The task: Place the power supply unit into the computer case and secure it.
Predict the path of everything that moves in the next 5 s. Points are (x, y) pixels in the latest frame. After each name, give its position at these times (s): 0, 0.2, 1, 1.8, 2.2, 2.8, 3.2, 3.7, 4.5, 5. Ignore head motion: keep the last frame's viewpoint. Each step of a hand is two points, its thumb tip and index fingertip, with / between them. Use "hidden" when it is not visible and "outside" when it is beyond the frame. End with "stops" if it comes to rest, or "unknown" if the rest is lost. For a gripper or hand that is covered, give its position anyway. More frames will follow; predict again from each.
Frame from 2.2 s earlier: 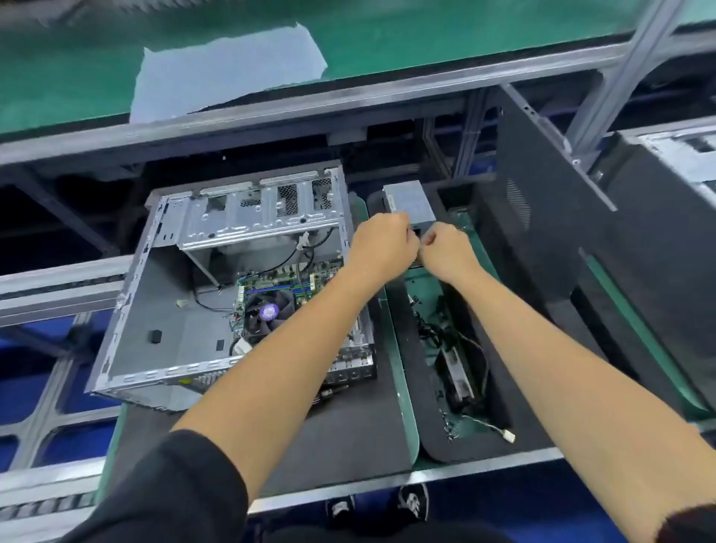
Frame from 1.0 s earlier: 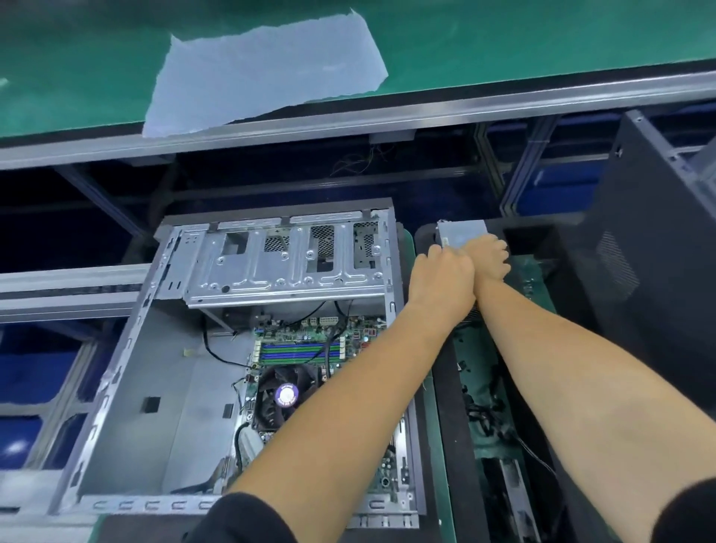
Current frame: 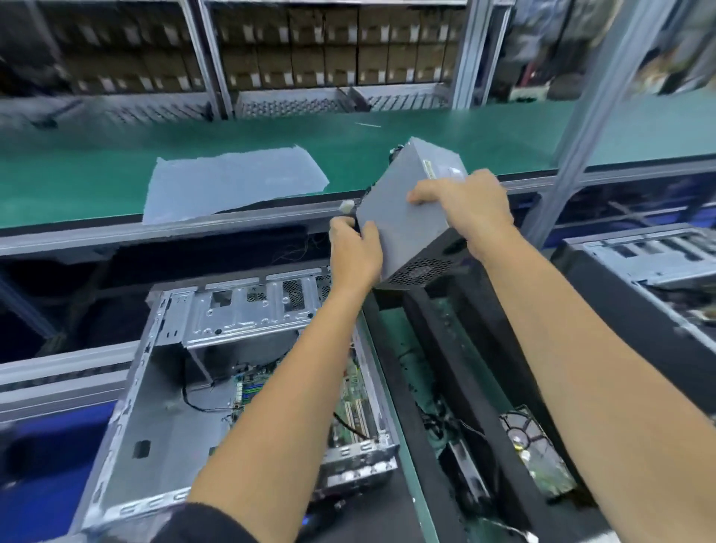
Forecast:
grey power supply unit: (412, 215) (351, 229) (157, 369) (160, 407) (169, 413) (168, 425) (164, 429) (164, 436) (174, 431) (173, 436)
left hand: (368, 220)/(359, 223) (293, 211)/(295, 220) (119, 313)/(127, 316) (201, 378)/(170, 360) (204, 389)/(163, 370) (217, 391)/(160, 373) (197, 379)/(198, 378) (199, 374)/(197, 384) (200, 365)/(207, 368) (194, 374)/(204, 372)
right hand: (408, 187)/(446, 191) (347, 201)/(379, 204) (192, 351)/(194, 354) (224, 418)/(206, 422) (220, 420)/(207, 430) (217, 427)/(205, 439) (213, 412)/(198, 405) (225, 412)/(198, 404) (190, 380)/(199, 362) (181, 385)/(199, 370)

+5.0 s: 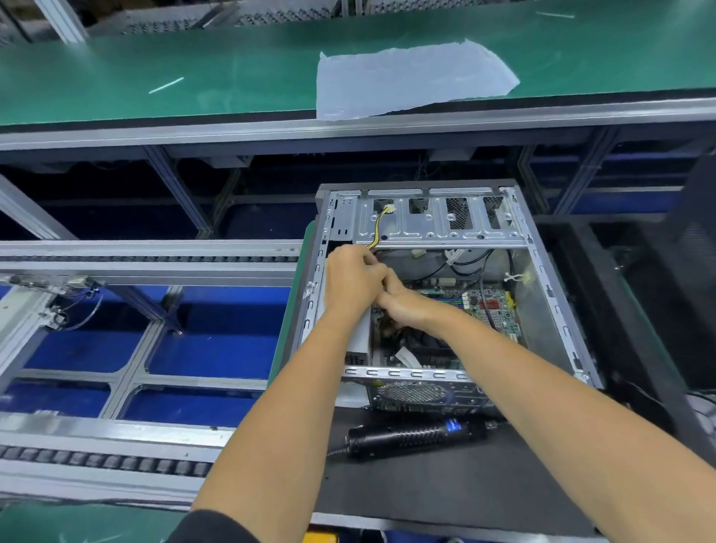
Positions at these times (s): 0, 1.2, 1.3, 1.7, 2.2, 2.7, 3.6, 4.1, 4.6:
grey power supply unit: (356, 319) (349, 341) (348, 342) (349, 340) (351, 341) (349, 343) (353, 340) (354, 343) (348, 344)
left hand: (371, 270)/(380, 270) (370, 264)/(367, 282) (373, 262)/(367, 286) (379, 258)/(369, 283) (371, 259)/(370, 281) (370, 260)/(363, 270) (366, 264)/(361, 272) (363, 273)/(363, 274) (369, 279)/(357, 284)
right hand: (363, 277)/(369, 269) (353, 307)/(345, 297) (355, 306)/(347, 300) (368, 290)/(356, 300) (375, 304)/(362, 308) (375, 292)/(371, 303) (358, 351)/(356, 298) (356, 334)/(354, 315) (362, 331)/(359, 304)

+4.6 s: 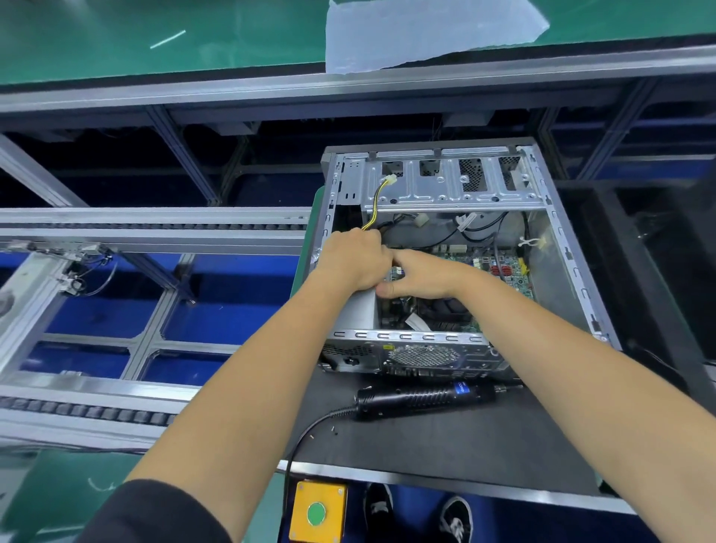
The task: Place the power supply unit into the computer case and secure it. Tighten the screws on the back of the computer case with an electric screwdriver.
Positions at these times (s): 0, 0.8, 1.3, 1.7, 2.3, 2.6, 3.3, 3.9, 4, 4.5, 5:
grey power supply unit: (358, 305) (362, 308) (360, 309) (360, 308) (359, 312) (363, 312) (357, 318) (346, 289) stops
left hand: (380, 241)/(368, 246) (380, 238)/(375, 247) (383, 242)/(369, 251) (379, 258)/(369, 258) (378, 246)/(369, 253) (377, 249)/(368, 257) (376, 243)/(368, 247) (397, 249)/(403, 247) (425, 254)/(432, 258) (674, 329)/(679, 333) (711, 345)/(709, 344)
right hand: (372, 293)/(369, 267) (375, 319)/(367, 285) (376, 312)/(372, 272) (372, 301)/(406, 312) (358, 362)/(416, 335) (358, 356)/(419, 331) (373, 296)/(411, 330) (396, 301)/(424, 326) (422, 306)/(452, 336) outside/(693, 349) outside

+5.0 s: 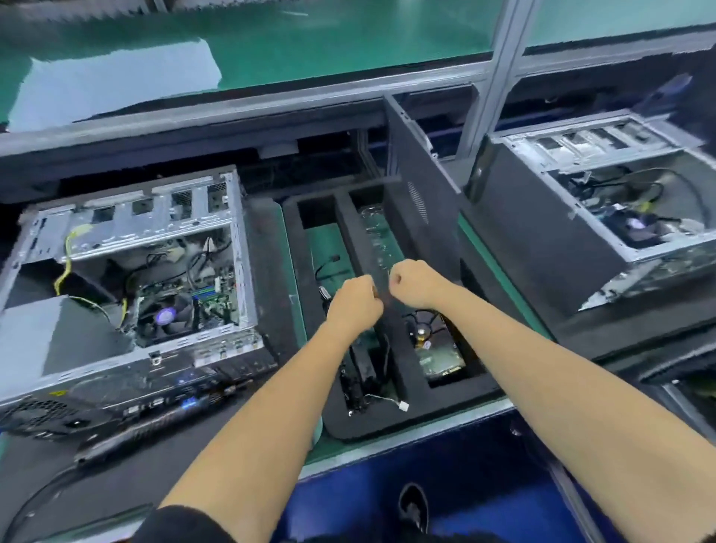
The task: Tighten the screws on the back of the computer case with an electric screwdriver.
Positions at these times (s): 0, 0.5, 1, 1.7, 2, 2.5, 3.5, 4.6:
small black cooling fan with cable: (364, 364) (367, 364) (354, 294) (348, 292) (351, 299) (352, 304) (342, 289) (342, 289)
left hand: (370, 299)/(371, 298) (361, 338)/(361, 336) (344, 256)/(338, 252) (343, 261)/(343, 256) (345, 268)/(343, 266) (345, 276)/(344, 272) (369, 232)/(373, 227) (27, 409)/(18, 421)
right hand: (402, 285)/(405, 294) (374, 284)/(382, 286) (366, 243)/(366, 248) (351, 348)/(349, 345) (340, 353)/(339, 346) (353, 356)/(346, 353) (368, 235)/(375, 226) (36, 377)/(39, 385)

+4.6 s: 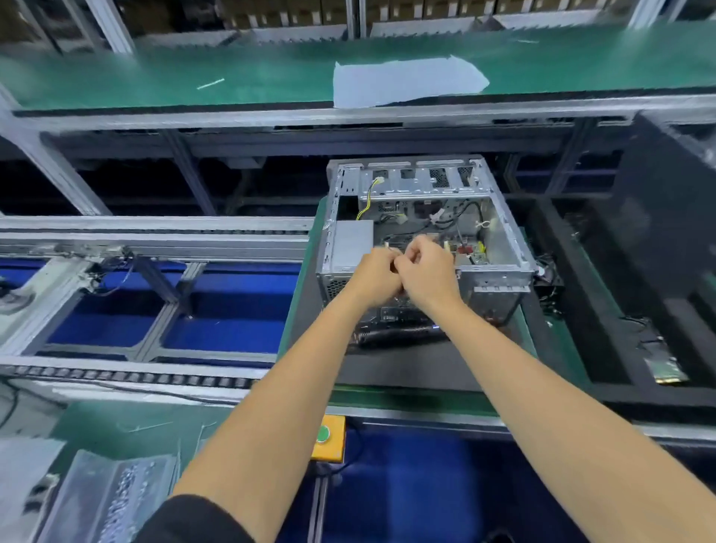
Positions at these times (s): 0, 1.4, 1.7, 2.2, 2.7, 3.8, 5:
black electric screwdriver: (397, 335) (407, 372) (415, 383) (386, 400) (373, 402) (341, 371) (324, 368)
left hand: (393, 278)/(405, 279) (422, 323)/(424, 332) (412, 324)/(417, 321) (366, 310)/(365, 302) (349, 307)/(352, 300) (329, 289)/(336, 288) (282, 261)/(289, 266)
right hand: (401, 259)/(407, 263) (420, 351)/(409, 349) (416, 352)/(408, 362) (356, 406)/(366, 377) (347, 415)/(353, 377) (311, 387)/(325, 347) (298, 380)/(311, 352)

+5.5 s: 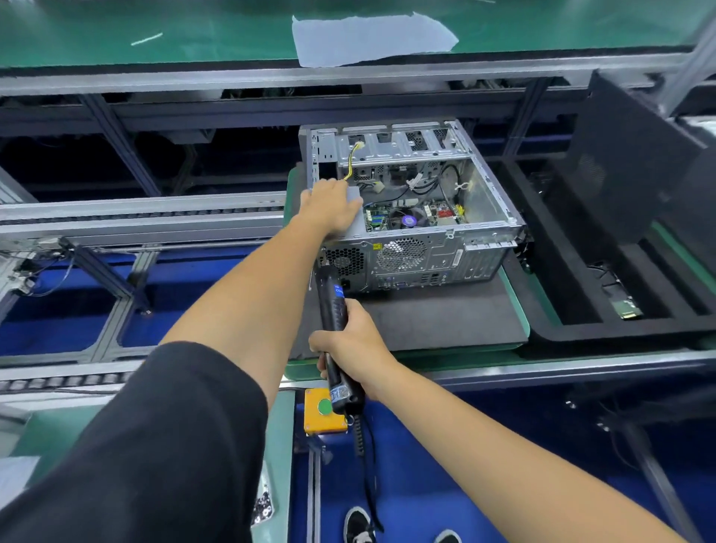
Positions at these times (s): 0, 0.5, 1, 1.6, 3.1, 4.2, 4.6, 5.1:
grey power supply unit: (347, 219) (345, 220) (346, 219) (347, 218) (346, 220) (329, 221) stops
black electric screwdriver: (337, 339) (335, 336) (341, 336) (335, 337) (346, 333) (660, 229) (604, 247) (593, 247)
left hand: (354, 194)/(341, 191) (335, 187)/(340, 190) (336, 188)/(339, 187) (335, 190)/(339, 188) (337, 189)/(343, 195) (593, 189)/(597, 210) (536, 270)/(531, 273) (532, 287)/(527, 286)
right hand: (313, 344)/(323, 321) (311, 340)/(323, 318) (317, 338)/(329, 320) (313, 334)/(323, 321) (320, 331)/(334, 317) (640, 232)/(643, 224) (595, 247)/(585, 233) (579, 250)/(580, 247)

